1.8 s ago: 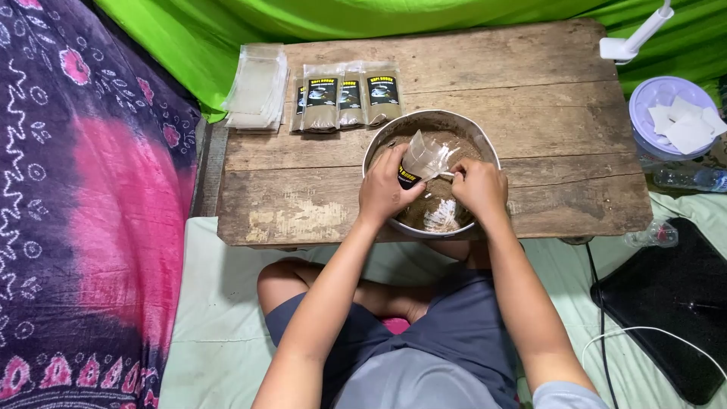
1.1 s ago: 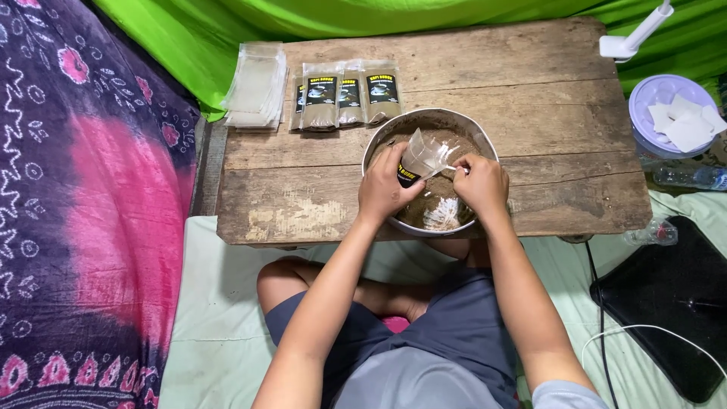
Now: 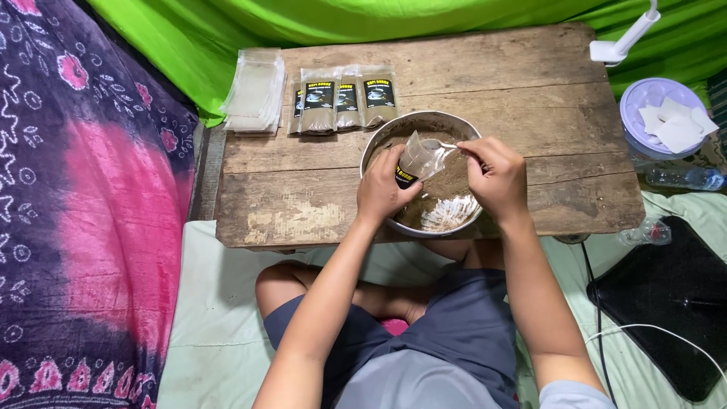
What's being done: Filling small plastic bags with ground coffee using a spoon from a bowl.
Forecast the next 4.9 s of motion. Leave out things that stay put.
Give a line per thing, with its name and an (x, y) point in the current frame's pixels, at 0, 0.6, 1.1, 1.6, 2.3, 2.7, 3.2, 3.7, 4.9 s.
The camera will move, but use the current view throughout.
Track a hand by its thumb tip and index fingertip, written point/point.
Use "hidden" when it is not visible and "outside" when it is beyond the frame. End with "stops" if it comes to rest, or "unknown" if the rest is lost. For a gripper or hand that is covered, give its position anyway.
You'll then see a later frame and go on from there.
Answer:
small white plastic spoon: (450, 145) (472, 156) (465, 158) (459, 169) (448, 144) (463, 150) (449, 167) (461, 156) (446, 154)
right hand: (472, 154)/(457, 148) (486, 162)/(480, 157) (478, 164)/(472, 159) (473, 172)/(467, 170) (472, 151)/(460, 146) (480, 154)/(471, 150) (463, 173)/(457, 168) (474, 161)/(469, 155) (454, 157)/(447, 155)

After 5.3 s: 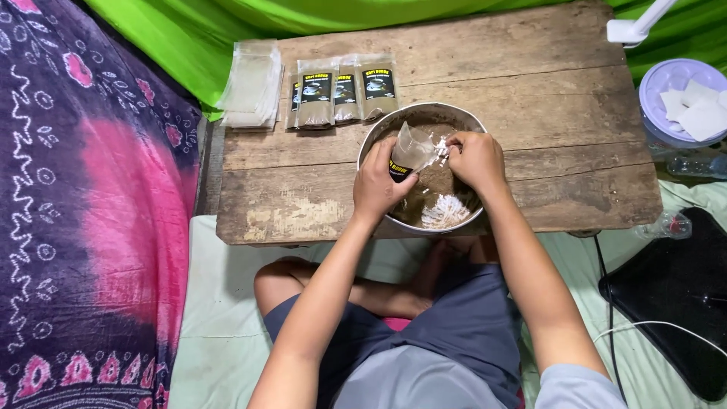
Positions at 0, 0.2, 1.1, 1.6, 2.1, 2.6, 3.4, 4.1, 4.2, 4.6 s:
small white plastic spoon: (449, 147) (443, 149) (445, 142) (444, 143) (465, 126) (466, 124) (452, 153) (471, 130) (464, 133) (463, 133)
right hand: (454, 150)/(448, 148) (451, 154)/(445, 152) (455, 148)/(446, 145) (453, 147)/(446, 145) (485, 131)/(475, 127) (487, 130)/(476, 124) (459, 157)/(452, 155) (492, 138)/(481, 133) (485, 140)/(474, 135) (484, 139)/(472, 134)

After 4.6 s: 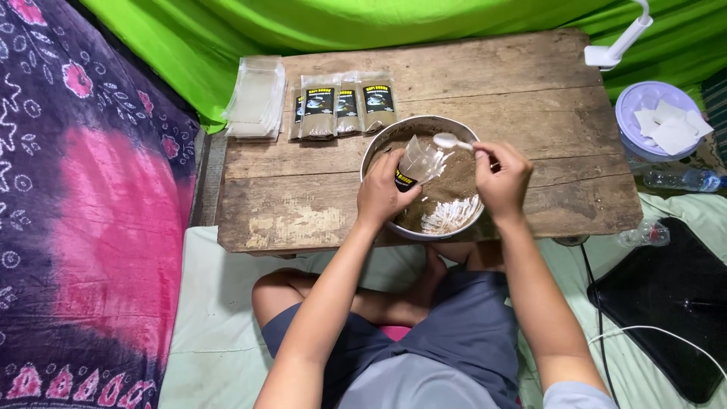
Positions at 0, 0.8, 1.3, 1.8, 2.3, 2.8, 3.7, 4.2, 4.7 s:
small white plastic spoon: (462, 144) (441, 181) (442, 179) (446, 175) (472, 151) (455, 146) (448, 175) (464, 153) (464, 149)
right hand: (482, 150)/(471, 145) (454, 184)/(449, 183) (454, 182)/(450, 179) (455, 179)/(449, 175) (488, 157)/(480, 154) (474, 154)/(464, 148) (461, 180)/(455, 177) (482, 158)/(473, 151) (480, 155)/(472, 150)

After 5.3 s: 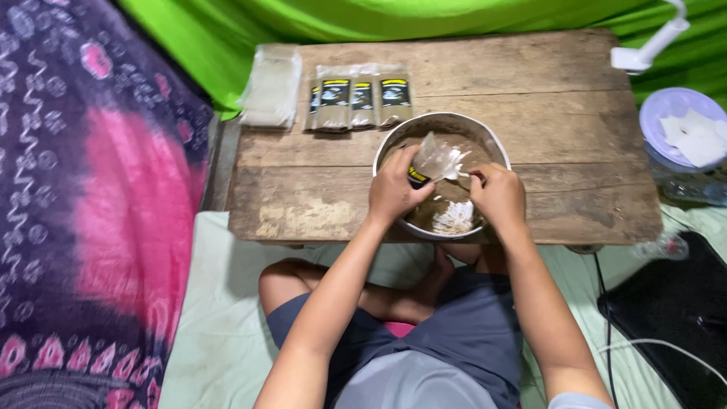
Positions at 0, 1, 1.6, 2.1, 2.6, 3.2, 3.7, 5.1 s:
small white plastic spoon: (463, 175) (484, 164) (481, 147) (461, 172) (461, 173) (460, 174) (469, 162) (457, 183)
right hand: (475, 181)/(472, 177) (501, 171)/(494, 164) (500, 152)/(492, 148) (471, 179)/(468, 174) (472, 180)/(468, 176) (470, 181)/(466, 177) (482, 169)/(477, 163) (468, 188)/(464, 185)

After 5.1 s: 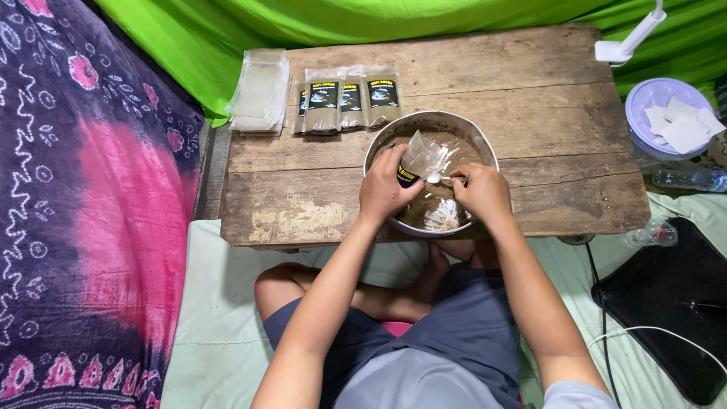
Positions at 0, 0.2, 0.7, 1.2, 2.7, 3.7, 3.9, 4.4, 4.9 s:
small white plastic spoon: (446, 178) (445, 179) (444, 178) (445, 180) (445, 180) (468, 159) (478, 141) (469, 144) (448, 173)
right hand: (457, 183)/(453, 179) (455, 182)/(452, 179) (451, 184)/(451, 179) (451, 186)/(451, 182) (451, 185)/(449, 180) (475, 164)/(473, 159) (488, 147)/(484, 140) (479, 149)/(476, 143) (455, 176)/(452, 175)

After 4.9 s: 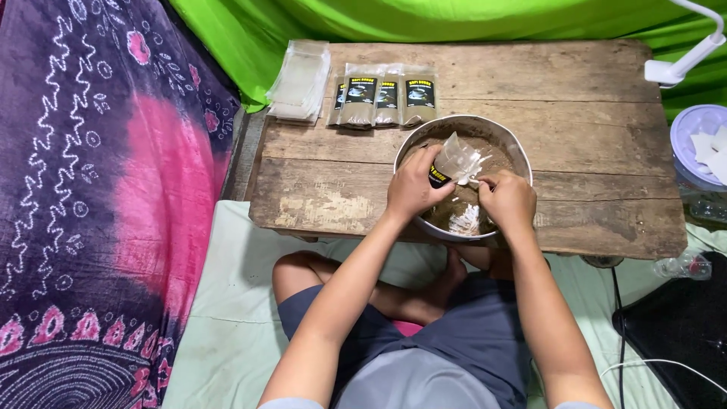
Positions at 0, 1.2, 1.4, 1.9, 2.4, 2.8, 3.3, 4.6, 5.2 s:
small white plastic spoon: (476, 181) (510, 153) (493, 153) (494, 168) (476, 188) (478, 187) (479, 184) (504, 155) (469, 184)
right hand: (484, 184)/(481, 183) (523, 160)/(517, 154) (504, 158)/(499, 153) (502, 174)/(499, 168) (483, 192)/(481, 189) (485, 192)/(484, 187) (486, 190)/(484, 184) (516, 161)/(512, 156) (476, 188)/(475, 186)

